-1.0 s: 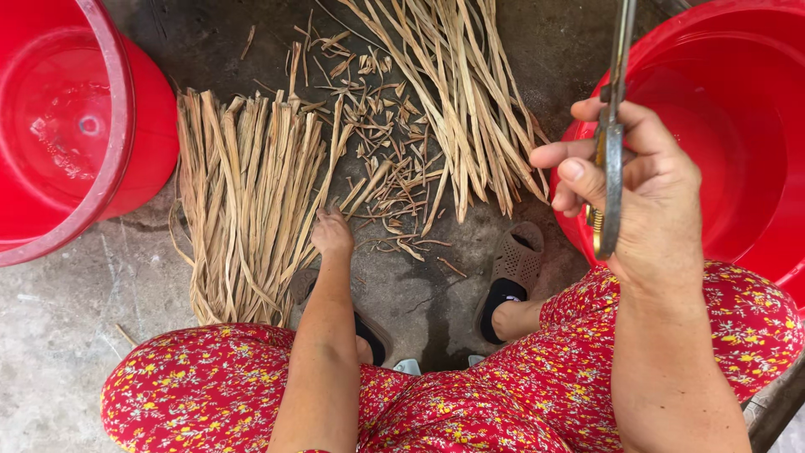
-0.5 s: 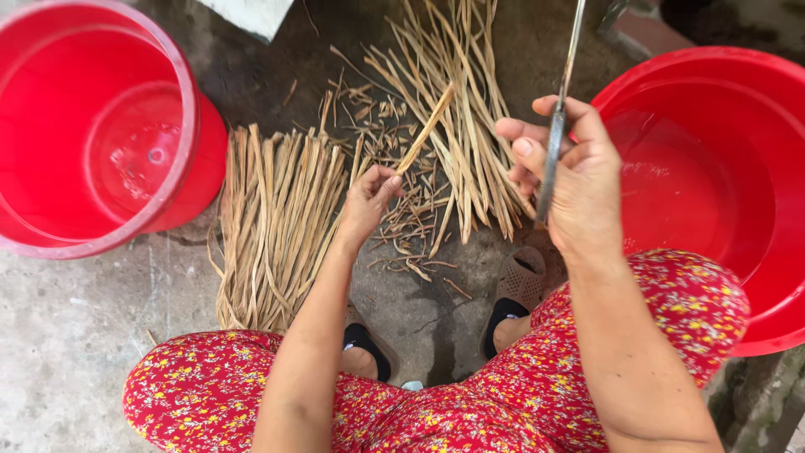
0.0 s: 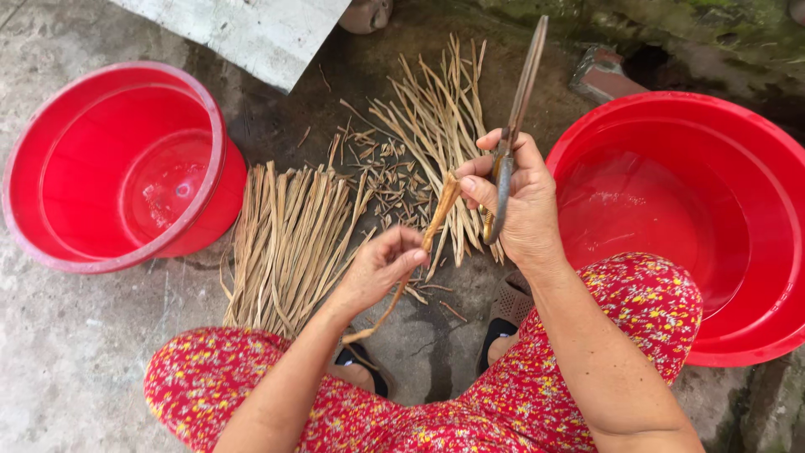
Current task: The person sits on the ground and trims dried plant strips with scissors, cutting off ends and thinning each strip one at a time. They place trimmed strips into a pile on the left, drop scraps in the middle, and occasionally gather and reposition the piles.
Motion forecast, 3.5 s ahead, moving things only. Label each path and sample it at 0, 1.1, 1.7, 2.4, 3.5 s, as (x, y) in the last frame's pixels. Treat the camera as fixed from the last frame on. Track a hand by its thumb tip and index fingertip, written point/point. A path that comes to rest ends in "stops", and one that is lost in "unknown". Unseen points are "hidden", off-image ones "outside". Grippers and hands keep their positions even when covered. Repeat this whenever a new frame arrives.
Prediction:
metal scissors: (508, 136) (410, 227) (417, 218) (455, 197) (436, 214)
dried plant strip: (420, 254) (404, 271) (399, 266) (344, 185) (356, 195)
left hand: (425, 252)/(427, 244) (376, 211)/(380, 211) (367, 210)/(373, 208) (353, 189)/(366, 178) (341, 228)/(353, 219)
right hand: (466, 180)/(486, 144) (392, 267)/(407, 210) (398, 257)/(408, 215) (428, 248)/(425, 223) (427, 242)/(417, 206)

